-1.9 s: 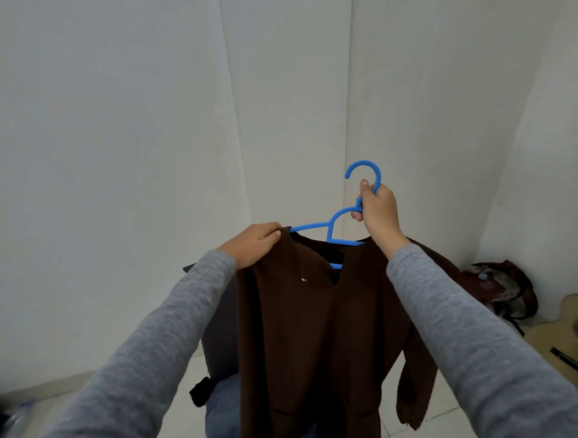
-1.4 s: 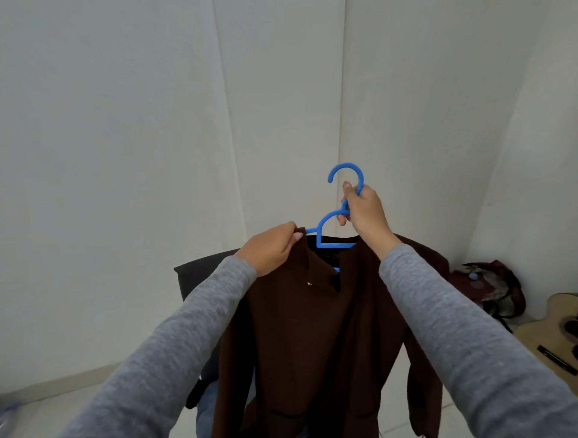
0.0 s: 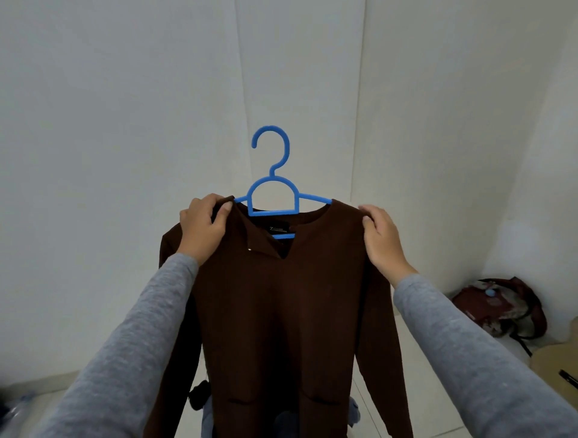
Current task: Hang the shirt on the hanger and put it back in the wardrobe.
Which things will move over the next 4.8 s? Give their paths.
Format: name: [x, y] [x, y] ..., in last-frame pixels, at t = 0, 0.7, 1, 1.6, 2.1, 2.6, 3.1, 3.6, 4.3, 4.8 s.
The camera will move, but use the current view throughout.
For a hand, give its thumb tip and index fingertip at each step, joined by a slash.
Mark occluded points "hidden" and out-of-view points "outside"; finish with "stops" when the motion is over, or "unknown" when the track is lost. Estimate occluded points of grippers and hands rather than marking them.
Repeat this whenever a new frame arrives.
brown long-sleeved shirt: [282, 316] [289, 357] [292, 377] outside outside hidden hidden outside outside outside
blue plastic hanger: [273, 182] [326, 220] [316, 229] [173, 423] hidden hidden hidden hidden outside outside
left hand: [226, 200]/[228, 202] [275, 225]/[282, 228] [258, 237]/[259, 247] [280, 296]/[278, 275] [531, 431]/[513, 389] unknown
right hand: [365, 215]/[357, 207] [341, 178]/[336, 190] [343, 180]/[337, 191] [392, 263]/[377, 295] unknown

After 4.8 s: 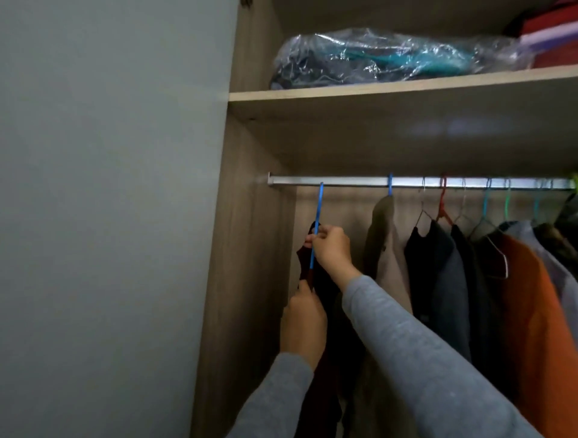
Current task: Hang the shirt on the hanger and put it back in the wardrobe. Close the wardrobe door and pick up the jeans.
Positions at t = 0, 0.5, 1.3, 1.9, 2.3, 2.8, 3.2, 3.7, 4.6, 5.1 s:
brown long-sleeved shirt: [327, 370] [345, 312] [342, 337] [336, 374] [373, 408] stops
blue plastic hanger: [317, 224] [332, 200] [339, 212] stops
left hand: [316, 285]/[320, 290] [326, 239]/[330, 243] [340, 265]/[340, 268] outside outside unknown
right hand: [313, 234]/[309, 232] [328, 210]/[325, 209] [338, 223]/[333, 228] [361, 366]/[357, 362] outside unknown

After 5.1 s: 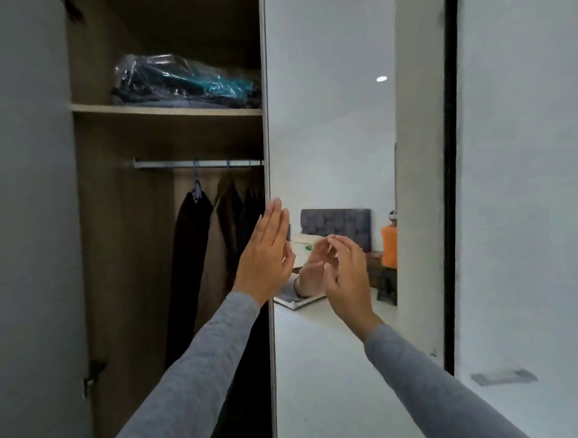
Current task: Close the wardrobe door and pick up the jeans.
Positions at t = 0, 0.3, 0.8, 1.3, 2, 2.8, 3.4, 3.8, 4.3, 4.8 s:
mirrored wardrobe door: [354, 217] [353, 219] [358, 232] [358, 240] [361, 235] stops
white wardrobe door with a blue sticker: [38, 235] [38, 235] [38, 235] [38, 235] [38, 235] [1, 252] [97, 275] [157, 241] [174, 229] [173, 239]
left hand: [286, 241]/[282, 210] [288, 252]/[279, 225] [289, 257]/[278, 236] [288, 258]/[278, 236] [139, 259]/[132, 226] outside [71, 360]/[59, 307] [195, 289]/[186, 254] [229, 250]/[216, 224] [234, 247]/[224, 225]
right hand: [329, 263]/[328, 240] [322, 247]/[326, 224] [320, 251]/[324, 228] [319, 252]/[324, 229] [203, 272]/[208, 245] outside [46, 262]/[38, 231] [206, 255]/[203, 221] [241, 250]/[246, 220] [248, 245]/[254, 219]

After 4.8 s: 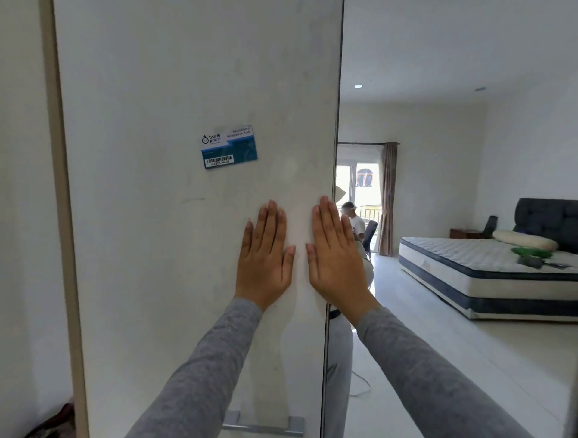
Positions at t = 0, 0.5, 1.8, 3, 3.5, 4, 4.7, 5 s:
white wardrobe door with a blue sticker: [201, 221] [194, 234] [223, 332] stops
left hand: [289, 241]/[276, 209] [282, 238]/[272, 206] [246, 314]/[239, 273] outside outside outside outside unknown
right hand: [310, 239]/[320, 202] [305, 236]/[316, 201] [312, 349]/[312, 318] outside outside outside outside unknown

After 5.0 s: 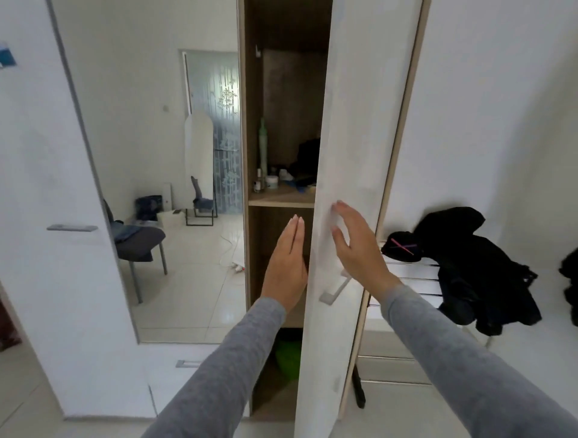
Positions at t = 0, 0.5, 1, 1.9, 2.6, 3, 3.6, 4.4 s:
plain white wardrobe door: [354, 181] [420, 155] [471, 131] [453, 139] [491, 128] [491, 128] hidden hidden
left hand: [306, 251]/[299, 221] [419, 214]/[421, 177] [497, 208]/[493, 170] [506, 205]/[511, 172] [444, 196]/[446, 164] [309, 227]/[304, 199] outside unknown
right hand: [334, 224]/[334, 202] [438, 148]/[461, 90] [541, 151]/[571, 105] [545, 194]/[568, 153] [490, 212]/[499, 176] [358, 228]/[367, 196] outside unknown

